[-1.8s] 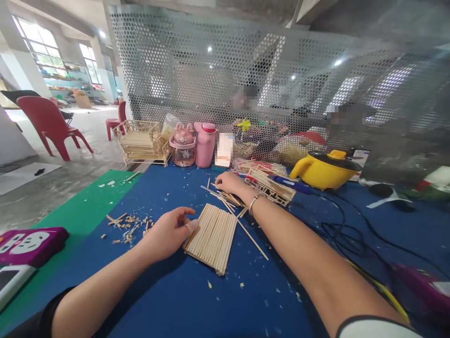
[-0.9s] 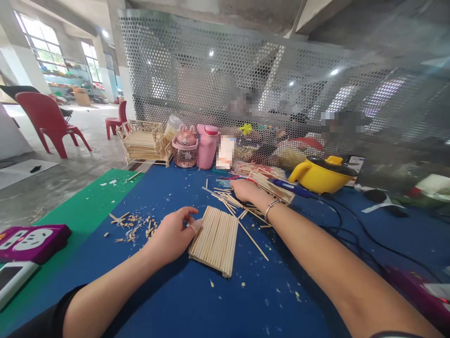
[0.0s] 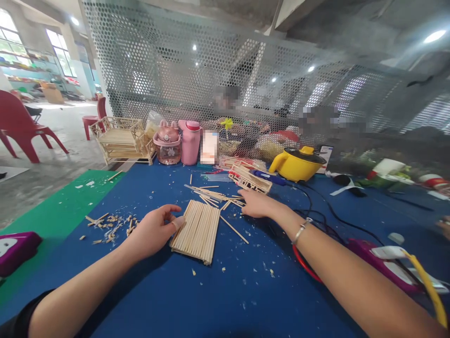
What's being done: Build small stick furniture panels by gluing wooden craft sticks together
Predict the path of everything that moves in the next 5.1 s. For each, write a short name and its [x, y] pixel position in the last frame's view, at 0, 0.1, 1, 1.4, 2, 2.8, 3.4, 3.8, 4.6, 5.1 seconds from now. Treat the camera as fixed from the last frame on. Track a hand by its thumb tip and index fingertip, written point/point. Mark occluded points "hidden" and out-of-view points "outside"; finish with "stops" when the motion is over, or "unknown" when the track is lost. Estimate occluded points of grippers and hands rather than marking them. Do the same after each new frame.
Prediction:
single wooden craft stick: hidden [234, 201] [230, 214] [191, 257] [190, 255] [193, 255] [193, 255] [203, 256] stops
left hand: [186, 217]/[182, 212] [186, 219]/[182, 213] [174, 216]/[176, 211] [170, 259]/[174, 236] [174, 247]/[181, 240] [176, 250]/[179, 244] [175, 249]/[179, 246] [180, 261]/[186, 258] [190, 263]/[189, 259] [186, 262]/[189, 256]
right hand: [242, 208]/[238, 197] [235, 205]/[234, 198] [234, 219]/[228, 215] [213, 265]/[204, 265] [208, 265]/[200, 261] [213, 257]/[207, 258] [212, 267]/[208, 246] [223, 252]/[215, 244] [226, 256]/[224, 248] [224, 249]/[218, 251]

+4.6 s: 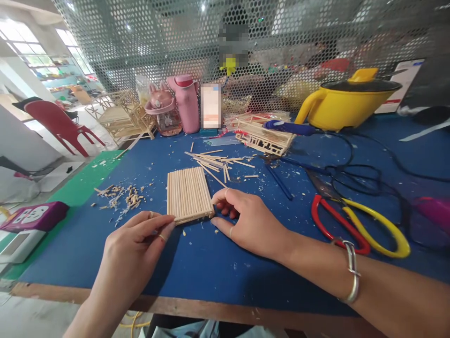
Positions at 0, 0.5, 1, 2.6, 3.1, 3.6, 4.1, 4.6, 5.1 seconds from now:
left hand: [172, 224]/[176, 221] [169, 222]/[176, 218] [165, 223]/[167, 220] [96, 205]/[75, 180] [171, 220]/[176, 218] [172, 221]/[176, 221] [172, 220]/[177, 219] [166, 222]/[168, 216] [164, 223]/[173, 220]
right hand: [217, 217]/[213, 209] [212, 210]/[206, 213] [211, 209]/[205, 212] [211, 209]/[207, 213] [212, 210]/[206, 214] [218, 213]/[210, 211] [214, 212]/[210, 216] stops

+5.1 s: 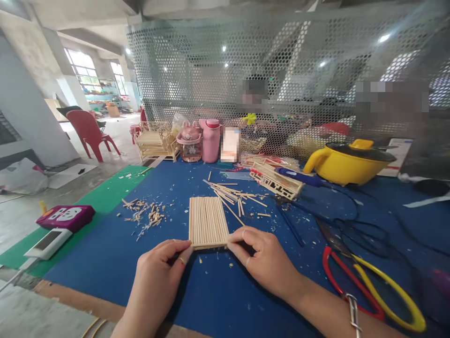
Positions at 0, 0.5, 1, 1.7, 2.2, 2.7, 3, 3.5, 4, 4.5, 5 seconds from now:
square wooden stick panel: [208, 222] [206, 221] [207, 223] [207, 222] [210, 223] [210, 221] [210, 220] [209, 219] [209, 217] [210, 217] [219, 207]
single wooden craft stick: [210, 244] [208, 244] [210, 246] [209, 246] [210, 246] [207, 242] [208, 241] [205, 240] [204, 236] [204, 236] [220, 213]
left hand: [187, 247]/[194, 245] [187, 246]/[190, 245] [191, 246]/[191, 248] [190, 246]/[187, 248] [189, 245]/[183, 244] [188, 239]/[179, 237] [189, 240]/[180, 237] [187, 237]/[179, 236] [187, 235]/[178, 233] [192, 233]/[186, 232] [206, 209]/[200, 206]
right hand: [231, 242]/[227, 248] [229, 242]/[225, 246] [230, 247]/[222, 246] [234, 247]/[223, 243] [236, 248]/[227, 245] [236, 250]/[228, 242] [235, 245]/[228, 244] [229, 245]/[221, 246] [231, 248]/[222, 240] [225, 239]/[220, 241] [236, 215]/[235, 217]

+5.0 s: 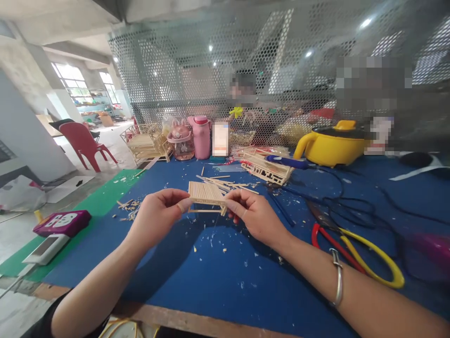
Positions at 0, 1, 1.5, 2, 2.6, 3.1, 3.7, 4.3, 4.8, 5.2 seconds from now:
square wooden stick panel: [207, 195] [213, 175] [226, 194] [228, 192] [208, 225] [205, 206] [206, 218] [207, 217] [204, 212] [204, 212]
single wooden craft stick: [209, 201] [268, 238] [268, 233] [268, 234] [265, 250] [273, 227] [255, 225] [254, 236] [216, 223] [200, 233]
left hand: [194, 198]/[190, 197] [190, 165]/[190, 164] [202, 174]/[202, 170] [202, 187]/[204, 177] [209, 202]/[215, 204] [203, 195]/[205, 195] [197, 204]/[192, 200] [201, 202]/[196, 200] [179, 216]/[181, 215] [182, 233]/[185, 222]
right hand: [223, 201]/[224, 204] [252, 199]/[253, 200] [244, 195]/[238, 197] [246, 196]/[240, 197] [229, 204]/[229, 202] [248, 192]/[247, 194] [257, 208]/[251, 211] [260, 233]/[270, 244] [231, 227]/[220, 226] [215, 227]/[214, 231]

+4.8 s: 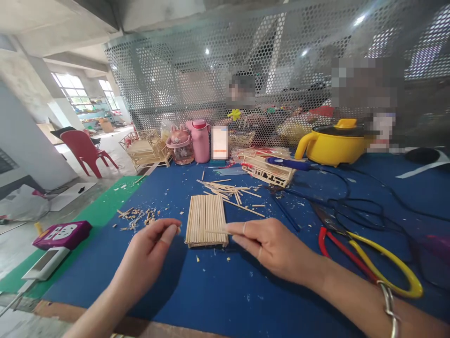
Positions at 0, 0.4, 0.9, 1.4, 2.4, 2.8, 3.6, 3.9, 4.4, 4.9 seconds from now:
single wooden craft stick: [218, 232] [202, 243] [206, 240] [207, 241] [205, 241] [207, 240] [207, 241] [207, 242] [206, 240] [202, 242]
left hand: [180, 225]/[182, 223] [184, 244]/[187, 231] [185, 244]/[192, 241] [185, 242]/[190, 240] [184, 241]/[190, 240] [186, 238]/[188, 239] [186, 239]/[189, 240] [186, 239]/[189, 239] [185, 241]/[190, 236] [179, 241]/[184, 236]
right hand: [234, 236]/[223, 234] [217, 237]/[217, 240] [220, 244]/[215, 233] [228, 237]/[224, 244] [229, 241]/[221, 243] [227, 240]/[225, 247] [229, 241]/[222, 243] [228, 241]/[223, 243] [226, 234]/[223, 244] [225, 234]/[223, 242]

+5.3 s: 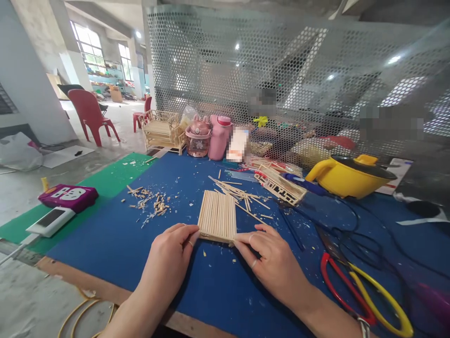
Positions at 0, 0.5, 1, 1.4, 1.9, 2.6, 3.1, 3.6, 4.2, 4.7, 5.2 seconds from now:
single wooden craft stick: [216, 238] [217, 240] [217, 235] [215, 236] [220, 232] [221, 224] [223, 222] [222, 220] [222, 222] stops
left hand: [194, 232]/[201, 230] [196, 233]/[201, 230] [197, 234]/[202, 230] [196, 233]/[200, 229] [199, 228]/[205, 231] [203, 220]/[204, 224] [204, 222]/[205, 223] [205, 219]/[209, 222] [204, 218]/[206, 219] [208, 220]/[210, 222] [208, 219]/[209, 224]
right hand: [238, 239]/[232, 243] [238, 245]/[231, 244] [237, 239]/[233, 244] [236, 240]/[233, 244] [238, 236]/[233, 237] [241, 226]/[236, 224] [242, 225]/[238, 218] [241, 222]/[235, 218] [241, 225]/[235, 222] [240, 225]/[235, 222] [253, 226]/[244, 216]

